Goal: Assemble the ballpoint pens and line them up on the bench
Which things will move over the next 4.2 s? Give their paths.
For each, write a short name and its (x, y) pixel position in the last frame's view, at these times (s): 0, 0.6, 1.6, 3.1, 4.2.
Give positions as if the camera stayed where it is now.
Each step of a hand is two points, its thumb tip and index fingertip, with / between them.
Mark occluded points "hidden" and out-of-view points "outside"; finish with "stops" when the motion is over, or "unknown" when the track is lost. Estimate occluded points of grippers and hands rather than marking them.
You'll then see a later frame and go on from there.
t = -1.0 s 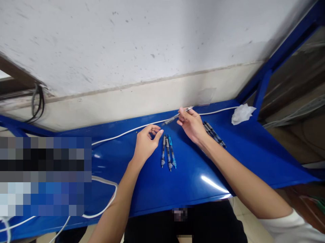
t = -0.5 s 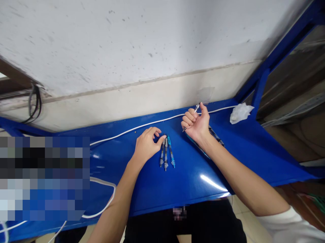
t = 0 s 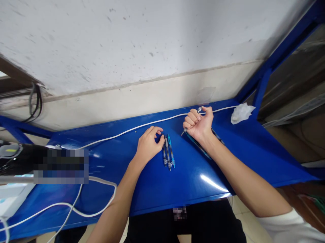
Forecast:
grey ballpoint pen: (191, 121) (192, 122) (190, 109) (215, 131) (210, 134)
grey ballpoint pen: (165, 152) (164, 152) (155, 154) (161, 138) (160, 139)
left hand: (162, 136)/(164, 132) (163, 137)/(164, 133) (162, 141)/(165, 135) (151, 126)/(149, 123) (151, 125)/(150, 120)
right hand: (203, 102)/(202, 118) (204, 101)/(203, 117) (199, 104)/(191, 108) (212, 138)/(211, 127) (212, 140)/(210, 137)

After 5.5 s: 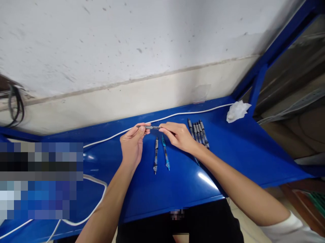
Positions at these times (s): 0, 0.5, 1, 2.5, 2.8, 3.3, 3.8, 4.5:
left hand: (145, 127)/(145, 125) (145, 126)/(146, 123) (146, 126)/(146, 128) (153, 128)/(151, 131) (154, 129)/(152, 131) (147, 126)/(146, 129) (144, 124)/(142, 127) (146, 125)/(144, 127)
right hand: (160, 130)/(157, 132) (162, 131)/(157, 130) (161, 133)/(157, 131) (161, 131)/(159, 131) (160, 132)/(161, 131) (163, 129)/(159, 126) (165, 125)/(162, 123) (163, 128)/(160, 126)

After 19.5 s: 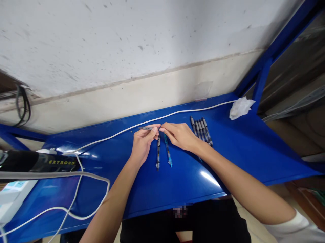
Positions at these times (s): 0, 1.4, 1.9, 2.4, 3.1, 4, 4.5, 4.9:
left hand: (158, 129)/(160, 126) (158, 128)/(158, 126) (166, 135)/(166, 132) (158, 127)/(158, 128) (158, 128)/(159, 126) (156, 127)/(155, 125) stops

